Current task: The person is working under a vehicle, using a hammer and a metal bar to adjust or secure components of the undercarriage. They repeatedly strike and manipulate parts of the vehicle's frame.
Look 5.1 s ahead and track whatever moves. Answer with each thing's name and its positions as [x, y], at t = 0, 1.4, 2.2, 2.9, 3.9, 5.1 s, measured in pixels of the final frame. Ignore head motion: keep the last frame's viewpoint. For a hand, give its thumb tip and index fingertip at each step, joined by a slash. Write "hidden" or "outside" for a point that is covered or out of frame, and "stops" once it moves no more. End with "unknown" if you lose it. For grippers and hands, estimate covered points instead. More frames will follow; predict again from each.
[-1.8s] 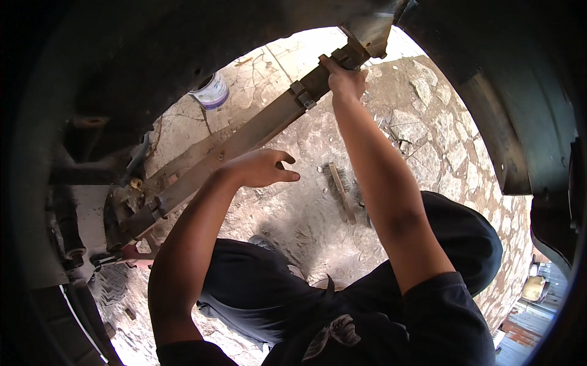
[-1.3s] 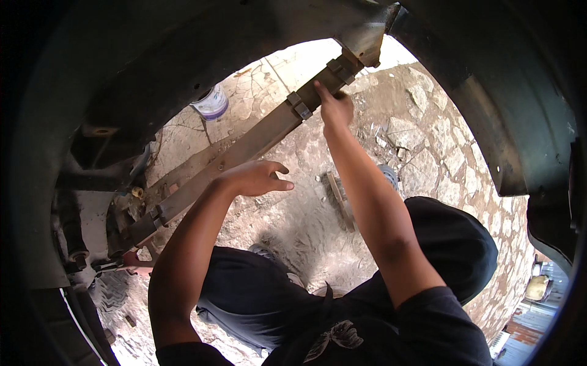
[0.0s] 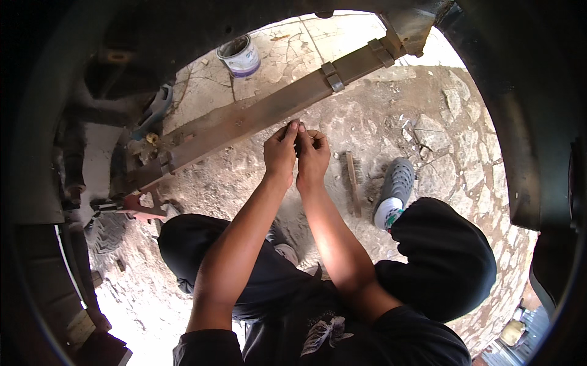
folded reddish-brown sandpaper: [298, 142] hidden [244, 132] [229, 138] [226, 137] [282, 119]
left hand: [295, 123]/[301, 123] [254, 125]/[269, 127] [229, 127]/[236, 122] [217, 130]/[220, 124] [213, 129]/[217, 123] [283, 118]/[284, 119]
right hand: [303, 127]/[304, 133] [284, 98]/[331, 111] [269, 110]/[314, 119] [253, 108]/[298, 116] [253, 120]/[291, 125] [324, 118]/[322, 120]

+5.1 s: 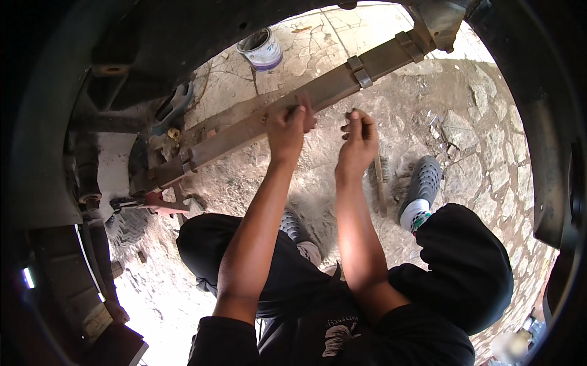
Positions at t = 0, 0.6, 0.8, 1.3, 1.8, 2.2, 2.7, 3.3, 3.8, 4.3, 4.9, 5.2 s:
wooden-handled wire brush: [380, 182] [380, 182] [380, 182] [380, 182] [380, 182] [380, 182] [380, 182] [380, 182] [380, 182] [377, 168] [382, 177] [339, 146]
folded reddish-brown sandpaper: [306, 112] [272, 114] hidden hidden hidden hidden hidden [296, 156] [289, 158] [293, 174] [272, 177] [256, 173]
left hand: [306, 110]/[308, 111] [275, 109]/[273, 106] [284, 113]/[280, 101] [319, 125]/[305, 98] [322, 104]/[318, 80] [330, 105]/[334, 83] [298, 126]/[313, 115] [290, 153]/[293, 143] [273, 160]/[273, 156] [272, 176]/[274, 176] [253, 176]/[253, 174] [237, 172]/[241, 169]
right hand: [351, 112]/[348, 113] [338, 56]/[342, 55] [334, 54]/[342, 56] [336, 54]/[343, 56] [333, 52]/[342, 55] [337, 51]/[346, 55] [337, 53]/[343, 54] [339, 52]/[348, 55] [349, 55]/[352, 51] [369, 167]/[380, 156] [378, 191]/[391, 186] [348, 176]/[358, 147]

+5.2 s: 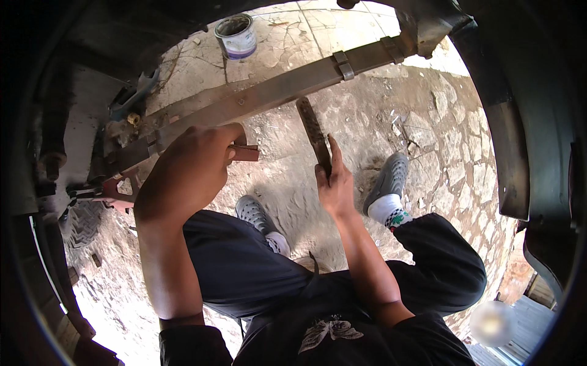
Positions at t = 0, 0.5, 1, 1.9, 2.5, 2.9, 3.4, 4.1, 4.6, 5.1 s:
wooden-handled wire brush: [316, 137] [295, 115] [281, 120] [327, 102] [254, 105] [295, 85] [342, 71] [337, 83] [342, 77] [357, 61]
folded reddish-brown sandpaper: [245, 153] [238, 154] [235, 159] [241, 153] [240, 144] [222, 154] [220, 153] [223, 158] [221, 165] [223, 164]
left hand: [224, 151]/[228, 148] [212, 155]/[217, 154] [212, 158]/[218, 155] [222, 151]/[225, 144] [219, 144]/[223, 138] [205, 154]/[209, 149] [204, 155]/[206, 146] [203, 158]/[208, 154] [202, 164]/[208, 160] [205, 163]/[210, 159]
right hand: [324, 167]/[335, 139] [301, 146]/[315, 116] [296, 150]/[303, 122] [327, 132]/[334, 111] [276, 132]/[269, 100] [305, 121]/[302, 85] [345, 101]/[351, 68] [348, 116]/[346, 78] [359, 113]/[353, 73] [366, 89]/[368, 55]

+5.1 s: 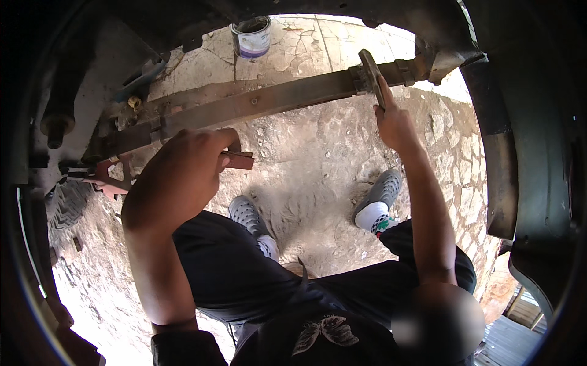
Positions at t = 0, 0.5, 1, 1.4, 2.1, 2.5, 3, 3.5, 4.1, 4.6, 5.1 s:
wooden-handled wire brush: [374, 80] [371, 86] [373, 94] [372, 77] [376, 94] [370, 68] [370, 68] [378, 84] [375, 82] [373, 95] [371, 84]
folded reddish-brown sandpaper: [238, 161] [237, 166] [235, 163] [245, 159] [248, 165] [247, 164] [241, 170] [244, 166] [262, 160] [253, 163] [258, 155]
left hand: [220, 157]/[226, 154] [219, 162]/[225, 157] [219, 159]/[227, 155] [226, 156]/[233, 151] [224, 161]/[231, 159] [220, 159]/[228, 157] [222, 164]/[225, 161] [223, 165]/[227, 159] [242, 154]/[246, 153] [235, 156]/[241, 156] [239, 151]/[242, 146]
right hand: [377, 106]/[383, 74] [368, 118]/[384, 86] [369, 123]/[386, 91] [368, 104]/[384, 75] [373, 124]/[389, 92] [369, 93]/[382, 64] [370, 93]/[381, 66] [373, 112]/[387, 81] [367, 109]/[381, 80] [370, 126]/[387, 94] [370, 112]/[383, 80]

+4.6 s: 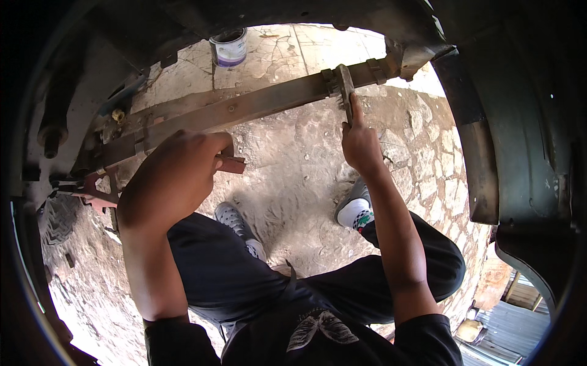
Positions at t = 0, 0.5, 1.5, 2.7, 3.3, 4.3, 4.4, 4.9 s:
wooden-handled wire brush: [348, 95] [345, 85] [343, 68] [339, 91] [323, 95] [334, 93] [331, 79] [328, 98]
folded reddish-brown sandpaper: [231, 165] [235, 158] [216, 165] [213, 172] [227, 167] [229, 167] [235, 167] [243, 171]
left hand: [215, 159]/[220, 159] [218, 155]/[221, 149] [197, 165]/[199, 159] [197, 168]/[198, 166] [209, 165]/[212, 161] [216, 161]/[217, 160] [215, 161]/[219, 161] [216, 166]/[227, 168]
right hand: [346, 125]/[361, 94] [345, 112]/[357, 80] [345, 94]/[355, 63] [343, 126]/[345, 89] [328, 133]/[332, 93] [338, 125]/[343, 87] [336, 112]/[340, 77] [332, 128]/[338, 93]

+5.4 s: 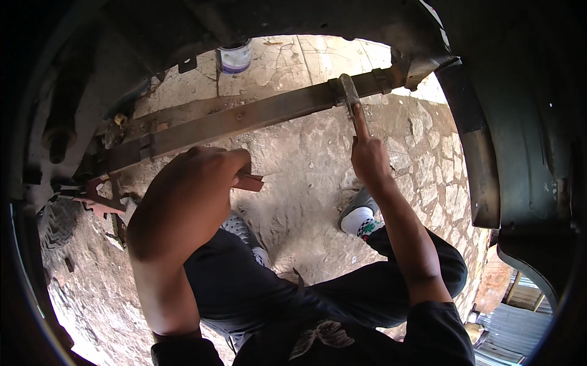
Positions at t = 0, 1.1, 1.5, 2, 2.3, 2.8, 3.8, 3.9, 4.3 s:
wooden-handled wire brush: [354, 106] [353, 109] [352, 90] [353, 77] [356, 97] [356, 109] [349, 80] [352, 95] [349, 78]
folded reddish-brown sandpaper: [249, 183] [258, 184] [261, 179] [271, 180] [259, 187] [249, 188] [259, 183] [249, 180] [255, 185]
left hand: [222, 177]/[234, 178] [233, 178]/[244, 178] [239, 171]/[242, 174] [240, 176]/[252, 176] [240, 179]/[245, 179] [231, 182]/[235, 184] [237, 174]/[241, 176] [233, 172]/[237, 173] [232, 178]/[236, 178]
right hand: [355, 136]/[363, 100] [348, 134]/[365, 104] [346, 117]/[360, 89] [346, 102]/[361, 74] [347, 122]/[366, 95] [351, 138]/[366, 107] [350, 102]/[358, 74] [354, 122]/[364, 91] [350, 103]/[359, 72]

